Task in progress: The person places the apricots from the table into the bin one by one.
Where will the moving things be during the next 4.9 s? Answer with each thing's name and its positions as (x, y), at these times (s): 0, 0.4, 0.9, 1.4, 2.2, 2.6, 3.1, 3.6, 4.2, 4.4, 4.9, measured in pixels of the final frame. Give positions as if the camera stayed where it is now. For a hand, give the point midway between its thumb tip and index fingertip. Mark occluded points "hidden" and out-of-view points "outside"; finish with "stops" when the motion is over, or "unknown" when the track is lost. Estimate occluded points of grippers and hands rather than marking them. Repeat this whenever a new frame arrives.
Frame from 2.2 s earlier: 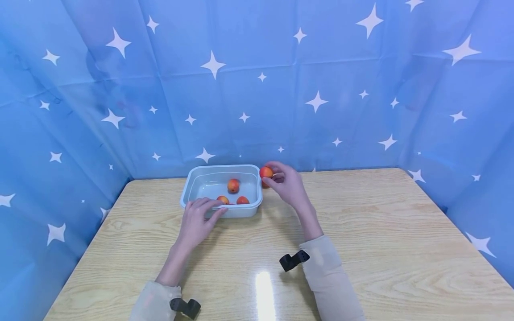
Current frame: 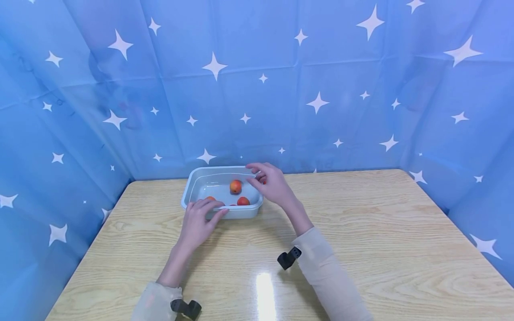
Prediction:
red apricot: (267, 182) (267, 182) (267, 182) (267, 182) (268, 182) (270, 184) (272, 180) (271, 175) (264, 171) (260, 172) (247, 179)
right hand: (252, 174) (259, 168) (269, 165) (271, 172) (270, 181) (273, 184) (275, 180) (274, 175) (267, 172) (264, 173) (250, 179)

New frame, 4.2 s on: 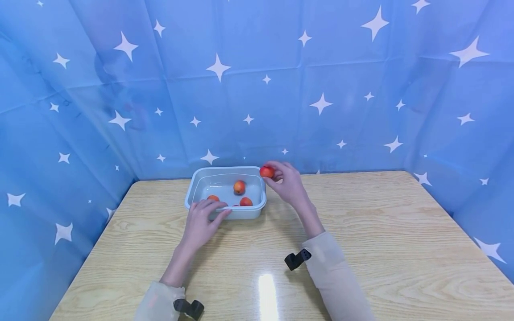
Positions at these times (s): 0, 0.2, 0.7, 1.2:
red apricot: (267, 172) (263, 173) (250, 179) (240, 187)
right hand: (270, 173) (267, 173) (253, 180) (245, 188)

